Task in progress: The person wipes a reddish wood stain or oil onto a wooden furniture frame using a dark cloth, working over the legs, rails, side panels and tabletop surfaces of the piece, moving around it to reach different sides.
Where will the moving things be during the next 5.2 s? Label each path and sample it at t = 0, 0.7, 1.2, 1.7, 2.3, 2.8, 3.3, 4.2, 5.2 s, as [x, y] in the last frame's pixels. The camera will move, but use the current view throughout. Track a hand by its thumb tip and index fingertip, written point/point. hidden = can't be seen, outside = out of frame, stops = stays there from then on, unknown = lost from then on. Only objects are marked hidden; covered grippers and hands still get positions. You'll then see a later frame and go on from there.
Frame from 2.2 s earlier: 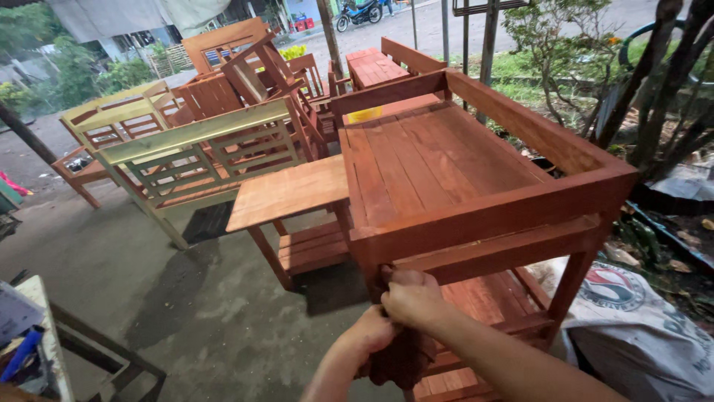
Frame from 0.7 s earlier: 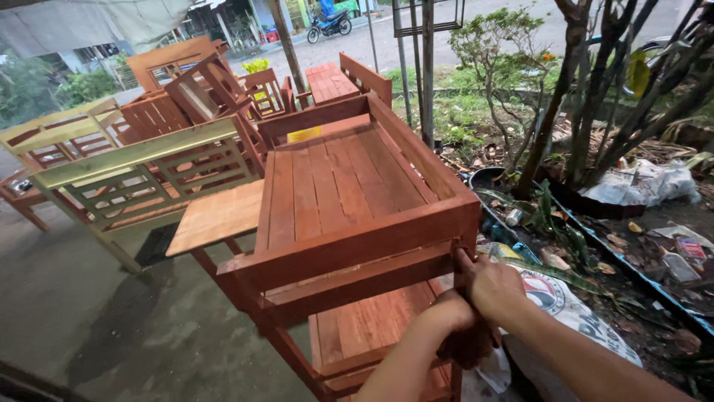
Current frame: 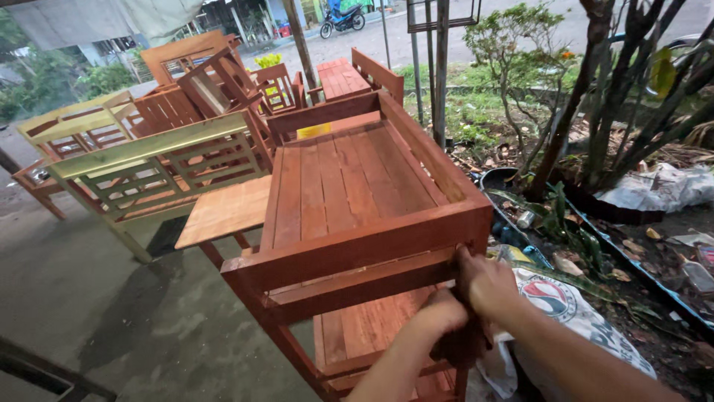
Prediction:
dark stain-soaked cloth: [462, 341] [384, 330] [295, 362] [288, 370] [334, 277] [327, 243] [466, 206] [290, 266] [99, 277]
red-stained wooden shelf cart: [357, 257] [357, 257] [357, 257] [357, 257] [357, 257] [357, 257] [357, 257] [357, 257] [257, 253]
left hand: [481, 304]/[473, 302] [389, 313]/[387, 302] [301, 342]/[301, 332] [302, 353]/[305, 341] [310, 294]/[305, 265] [313, 247]/[304, 232] [453, 205]/[445, 199] [271, 253]/[259, 239] [77, 265]/[80, 257]
right hand: [460, 271]/[462, 257] [396, 283]/[395, 268] [297, 316]/[307, 303] [302, 325]/[301, 309] [349, 263]/[356, 234] [342, 248]/[334, 222] [479, 211]/[480, 182] [313, 276]/[296, 234] [112, 310]/[107, 272]

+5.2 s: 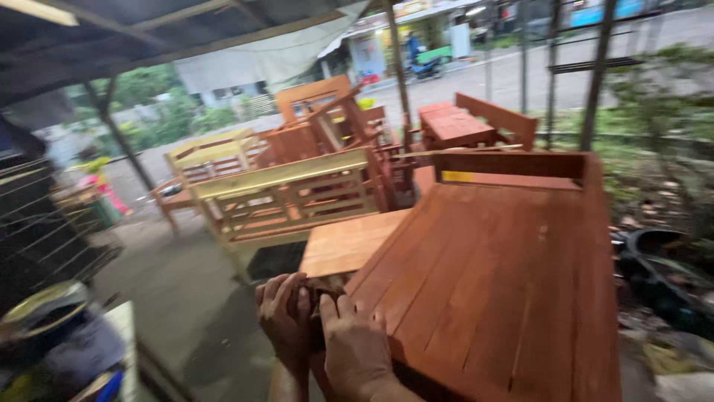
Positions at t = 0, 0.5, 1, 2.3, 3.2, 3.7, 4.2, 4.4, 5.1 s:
dark stain-soaked cloth: [318, 304] [307, 323] [373, 372] [569, 347] [561, 222] [556, 239] [554, 239] [555, 243] [654, 261]
red-stained wooden shelf cart: [491, 301] [473, 308] [494, 319] [493, 344] [467, 301] [456, 284] [455, 292] [462, 285] [516, 311]
left hand: [300, 288]/[300, 279] [295, 291]/[295, 290] [360, 316]/[357, 314] [512, 276]/[501, 270] [553, 298]/[520, 274] [539, 284]/[498, 283] [529, 283]/[495, 283] [540, 288]/[508, 289] [609, 316]/[575, 311]
right hand: [330, 343]/[326, 299] [305, 355]/[320, 311] [394, 388]/[391, 366] [554, 355]/[612, 314] [539, 217]/[580, 213] [571, 225]/[558, 223] [568, 226]/[564, 230] [565, 221]/[553, 217] [664, 236]/[652, 234]

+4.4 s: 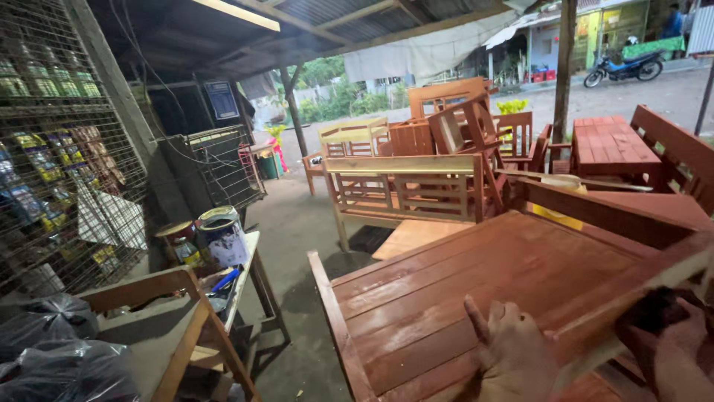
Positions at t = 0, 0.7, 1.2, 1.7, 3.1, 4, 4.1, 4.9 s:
dark stain-soaked cloth: [653, 314] outside outside outside [708, 369] outside outside outside
red-stained wooden shelf cart: [502, 313] [548, 360] [600, 388] [602, 385] [537, 328] [532, 334] [534, 334] [538, 329]
left hand: [559, 338]/[528, 328] [607, 390]/[579, 373] outside/[621, 387] outside [526, 309]/[502, 310] [528, 321]/[504, 319] stops
right hand: [677, 292]/[662, 283] outside outside outside [660, 346]/outside outside outside outside

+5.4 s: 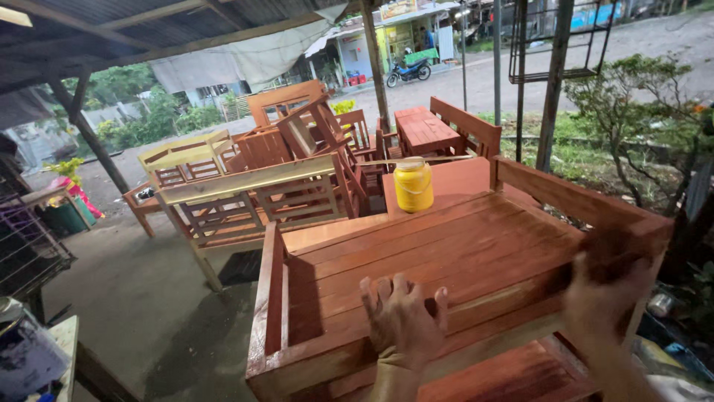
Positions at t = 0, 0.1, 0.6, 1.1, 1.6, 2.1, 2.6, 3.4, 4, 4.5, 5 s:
dark stain-soaked cloth: [611, 255] [564, 270] [584, 270] [678, 240] [491, 311] [374, 344] [470, 321] [381, 329] [308, 346] [357, 340] [325, 329]
left hand: [444, 292]/[420, 298] [439, 286]/[421, 291] [421, 277]/[408, 278] [485, 257]/[477, 255] [421, 255]/[420, 250] [334, 281]/[334, 271] [351, 264]/[353, 259] [319, 261]/[320, 254] [227, 283]/[232, 276] [273, 268]/[275, 268] [287, 279]/[291, 282]
right hand: [578, 260]/[629, 250] [529, 279]/[572, 261] [553, 270]/[602, 259] [664, 232]/outside [483, 327]/[503, 301] [318, 399]/[303, 358] [488, 345]/[470, 340] [365, 385]/[344, 372] [307, 399]/[271, 399] [364, 370]/[332, 360] [290, 392]/[267, 367]

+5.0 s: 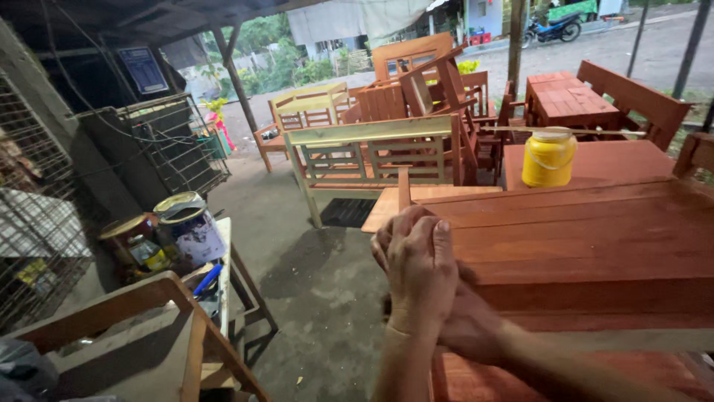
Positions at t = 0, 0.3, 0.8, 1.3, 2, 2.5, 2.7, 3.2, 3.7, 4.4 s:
dark stain-soaked cloth: [460, 285] [519, 301] [595, 299] [429, 292] [426, 294] [522, 294] [514, 294] [443, 295] [625, 302] [697, 308]
left hand: [444, 225]/[442, 229] [452, 218]/[449, 223] [474, 226]/[439, 203] [378, 224]/[362, 211] [363, 228]/[351, 215] [403, 217]/[391, 203] [399, 216]/[389, 201] [414, 213]/[406, 201] [518, 210]/[508, 193] [473, 205]/[468, 188]
right hand: [416, 331]/[398, 303] [529, 324]/[501, 308] [588, 336]/[557, 299] [413, 324]/[396, 290] [417, 324]/[387, 304] [532, 321]/[491, 312] [521, 328]/[487, 310] [433, 339]/[408, 330] [638, 338]/[607, 329] [702, 347]/[685, 323]

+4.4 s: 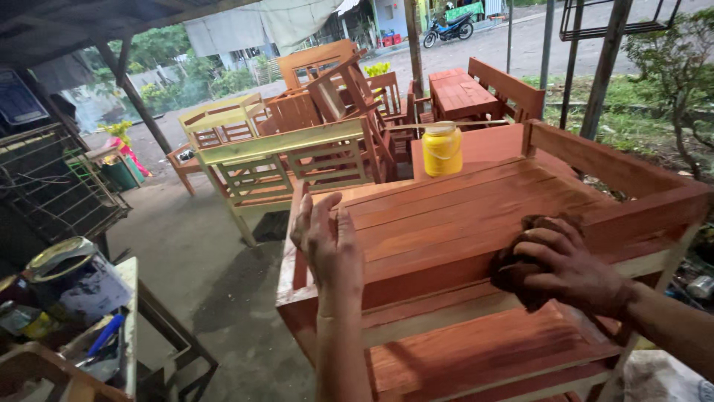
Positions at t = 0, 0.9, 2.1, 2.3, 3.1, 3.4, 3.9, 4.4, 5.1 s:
dark stain-soaked cloth: [527, 266] [289, 311] [614, 211] [667, 185] [379, 289] [290, 315] [327, 322] [473, 280] [661, 234]
left hand: [344, 213]/[338, 197] [240, 233]/[241, 220] [450, 193]/[443, 179] [464, 192]/[457, 178] [299, 229]/[298, 219] [241, 258]/[237, 246] [265, 238]/[268, 224] [346, 203]/[349, 189] [492, 199]/[488, 186]
right hand: [534, 295]/[519, 280] [281, 330]/[262, 305] [608, 232]/[612, 199] [652, 197]/[672, 174] [370, 310]/[357, 278] [284, 325]/[281, 301] [329, 354]/[312, 349] [460, 302]/[466, 290] [618, 236]/[664, 224]

